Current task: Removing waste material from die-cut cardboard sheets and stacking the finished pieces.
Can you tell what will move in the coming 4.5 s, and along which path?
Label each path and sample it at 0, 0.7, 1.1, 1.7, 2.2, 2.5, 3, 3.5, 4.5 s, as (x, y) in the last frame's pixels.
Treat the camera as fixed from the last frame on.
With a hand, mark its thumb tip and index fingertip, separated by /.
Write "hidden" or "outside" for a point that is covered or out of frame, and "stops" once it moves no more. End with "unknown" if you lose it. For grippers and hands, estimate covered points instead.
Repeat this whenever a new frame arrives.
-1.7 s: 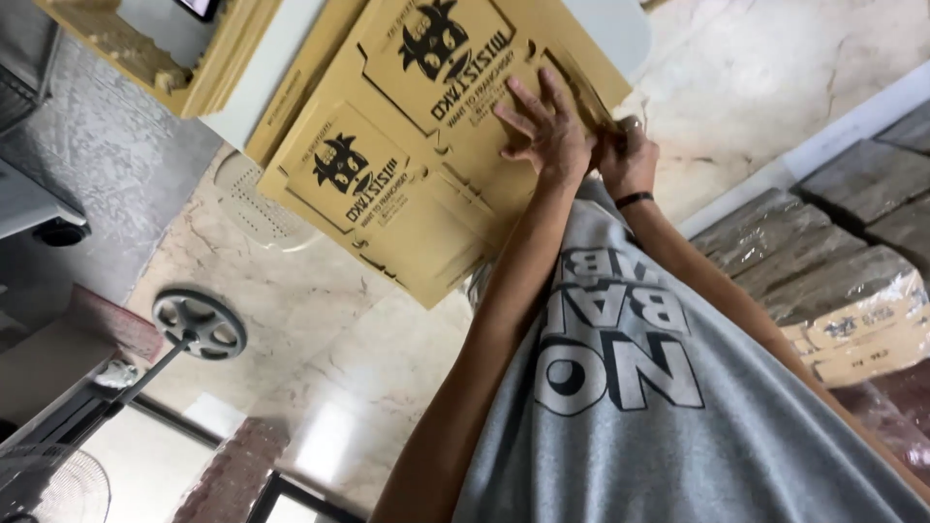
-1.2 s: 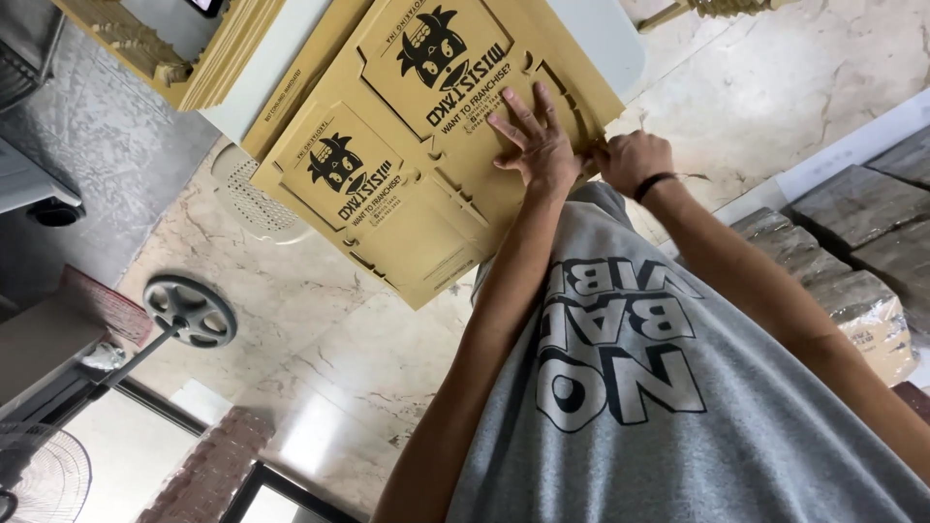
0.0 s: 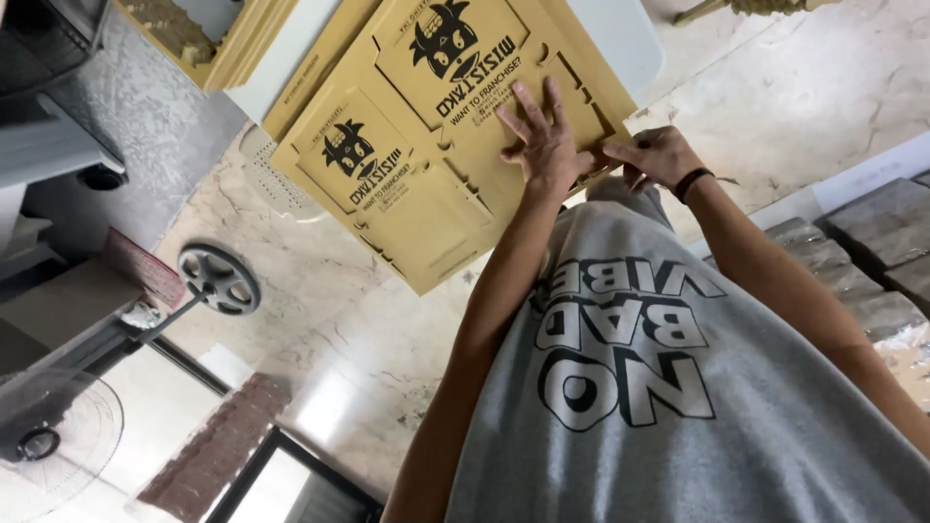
die-cut printed cardboard sheets: (450, 138) (450, 164) (443, 157) (456, 164) (451, 154) (452, 154) (449, 152) (445, 157) (452, 160)
printed cardboard box blanks: (497, 90) (477, 151) (469, 142) (482, 144) (488, 131) (484, 128) (476, 126) (479, 135) (512, 150)
left hand: (590, 158)/(542, 79) (498, 189)/(564, 183) (498, 198)/(557, 179) (497, 200)/(545, 164) (483, 179)/(545, 155) (495, 175)/(548, 149) (494, 174)/(551, 151) (482, 177)/(544, 151) (537, 228)/(521, 236)
right hand: (602, 148)/(622, 169) (529, 210)/(531, 228) (515, 222)/(514, 240) (495, 230)/(493, 244) (511, 210)/(505, 214) (511, 208)/(507, 203) (514, 201)/(517, 233) (502, 216)/(505, 249) (572, 147)/(575, 156)

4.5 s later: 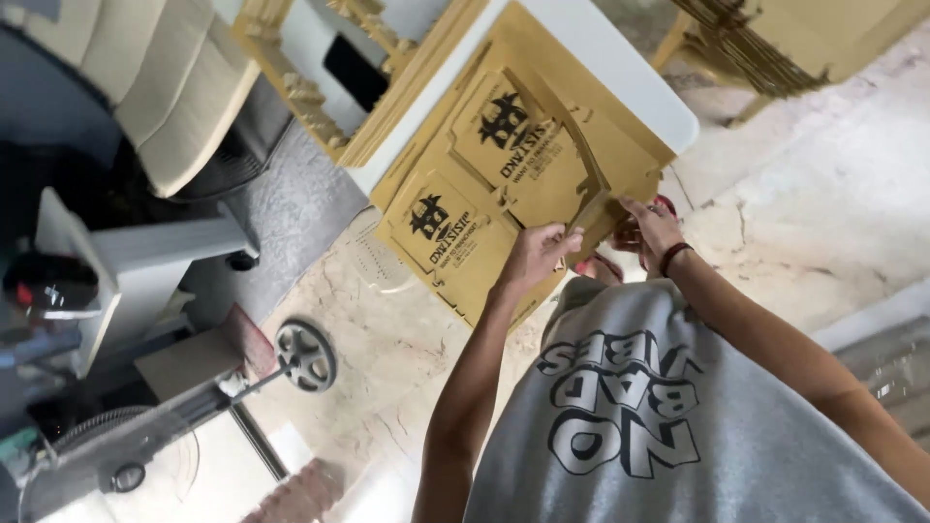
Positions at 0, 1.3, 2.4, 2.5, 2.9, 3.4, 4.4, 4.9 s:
die-cut printed cardboard sheets: (511, 206) (495, 192) (495, 159) (495, 159) (495, 159) (495, 159) (473, 223) (473, 214)
printed cardboard box blanks: (552, 167) outside outside outside (794, 0) outside stops
left hand: (579, 241)/(566, 254) (613, 214)/(597, 201) outside outside outside outside (454, 352)/(441, 341) (459, 346)/(449, 334)
right hand: (618, 196)/(623, 210) outside outside outside outside/(857, 32) outside (524, 283)/(524, 280) (522, 278)/(524, 284)

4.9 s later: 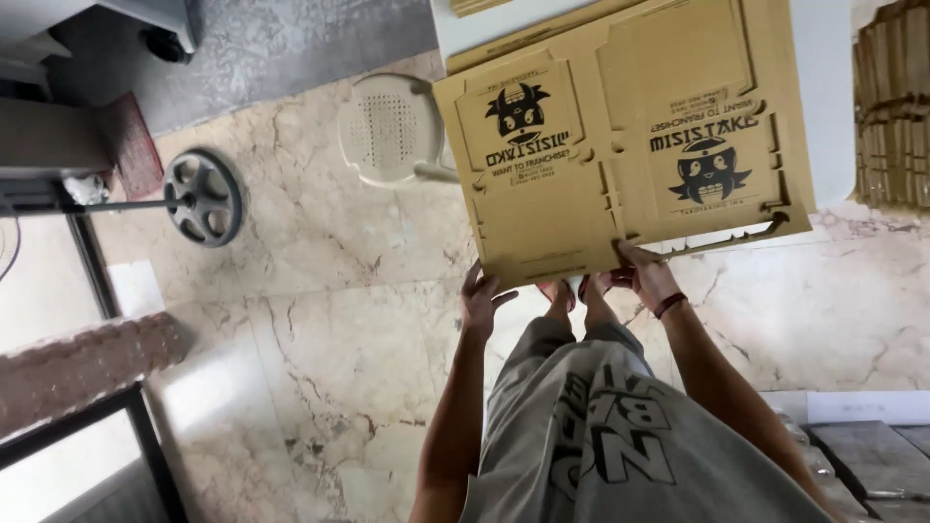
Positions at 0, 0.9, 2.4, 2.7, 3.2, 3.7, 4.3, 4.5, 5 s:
die-cut printed cardboard sheets: (610, 142) (602, 141) (616, 178) (617, 174) (602, 167) (600, 179) (618, 180) (613, 172) (615, 159)
left hand: (494, 277)/(481, 257) (459, 126)/(440, 103) (609, 242)/(573, 174) (580, 230)/(629, 200) (587, 230)/(630, 243) (584, 226)/(627, 246) (588, 251)/(608, 199) (594, 255)/(600, 201) (575, 274)/(599, 236)
right hand: (619, 241)/(611, 248) (610, 244)/(616, 247) (614, 254)/(622, 274) (609, 263)/(613, 272) (601, 256)/(607, 265) (613, 256)/(614, 264) (649, 263)/(659, 256) (633, 242)/(647, 232) (624, 249)/(650, 249)

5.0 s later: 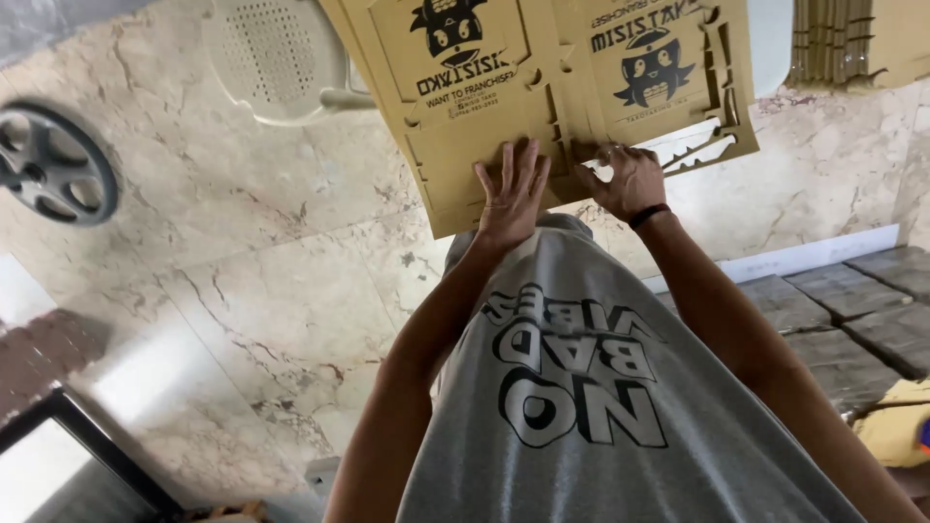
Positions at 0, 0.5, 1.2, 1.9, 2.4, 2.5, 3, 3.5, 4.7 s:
die-cut printed cardboard sheets: (559, 65) (556, 77) (551, 77) (541, 93) (517, 107) (517, 112) (521, 105) (550, 79) (561, 84)
left hand: (526, 203)/(548, 158) (557, 194)/(549, 123) (515, 162)/(557, 125) (482, 180)/(538, 163) (487, 181)/(536, 180) (482, 171)/(538, 179) (476, 179)/(534, 183) (588, 207)/(620, 168) (623, 201)/(630, 179)
right hand: (576, 169)/(602, 165) (549, 172)/(584, 179) (553, 184)/(570, 191) (524, 214)/(521, 227) (520, 198)/(512, 224) (519, 203)/(516, 231) (520, 218)/(516, 225) (535, 206)/(531, 217) (582, 200)/(575, 197)

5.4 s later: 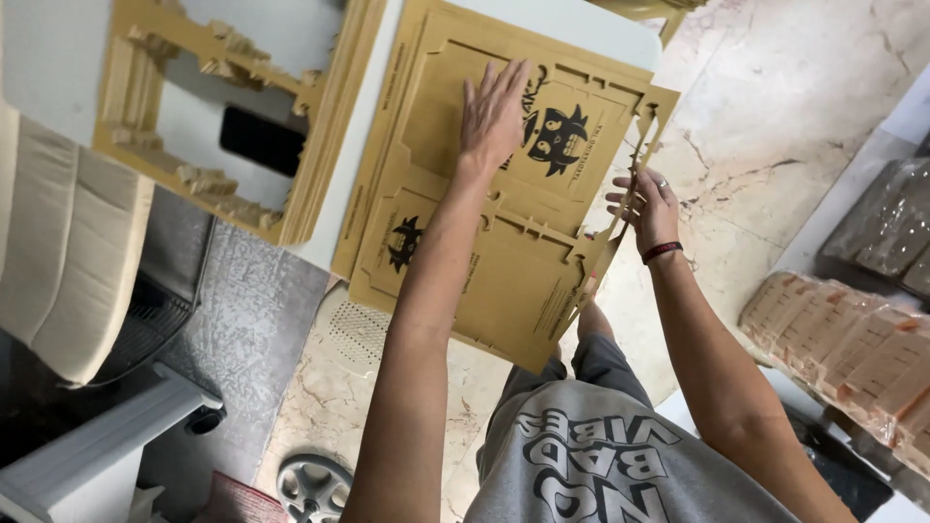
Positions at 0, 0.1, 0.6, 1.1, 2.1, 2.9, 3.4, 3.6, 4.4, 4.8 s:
die-cut printed cardboard sheets: (506, 200) (508, 202) (506, 194) (510, 196) (515, 211) (502, 201) (496, 216) (494, 221) (478, 228) (479, 228)
left hand: (506, 114)/(525, 60) (530, 87)/(576, 35) (592, 81)/(615, 71) (547, 117)/(583, 106) (488, 170)/(513, 160) (539, 96)/(580, 28) (445, 278)/(427, 246) (504, 337)/(502, 292) (504, 296)/(556, 269) (511, 315)/(547, 278)
right hand: (639, 171)/(631, 172) (643, 167)/(637, 169) (632, 163)/(619, 156) (634, 149)/(622, 147) (599, 270)/(596, 279) (602, 230)/(593, 242) (630, 248)/(628, 246) (560, 310)/(562, 317) (542, 294)/(571, 318) (537, 342)/(547, 345)

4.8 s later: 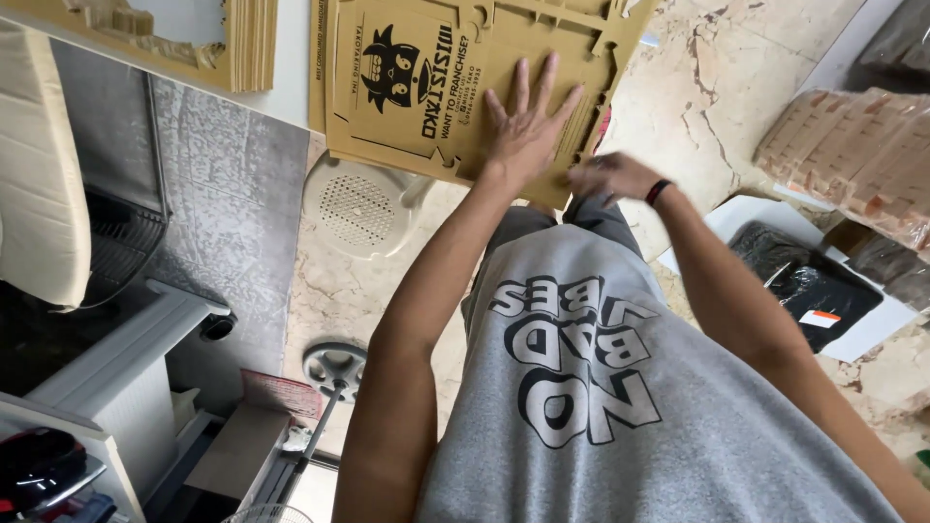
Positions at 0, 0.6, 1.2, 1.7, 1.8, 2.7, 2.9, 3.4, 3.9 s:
die-cut printed cardboard sheets: (491, 22) (492, 35) (512, 18) (509, 12) (514, 5) outside outside outside outside
left hand: (536, 146)/(581, 88) (544, 164)/(572, 91) (550, 148)/(600, 91) (574, 153)/(596, 87) (545, 149)/(598, 90) (573, 148)/(554, 59) (591, 144)/(553, 54) (601, 131)/(546, 42) (563, 132)/(552, 48)
right hand: (571, 171)/(578, 178) (566, 177)/(574, 200) (600, 160)/(589, 181) (594, 159)/(586, 188) (589, 172)/(587, 179) (579, 170)/(589, 171) (590, 150)/(584, 194) (585, 145)/(576, 180) (591, 158)/(610, 108)

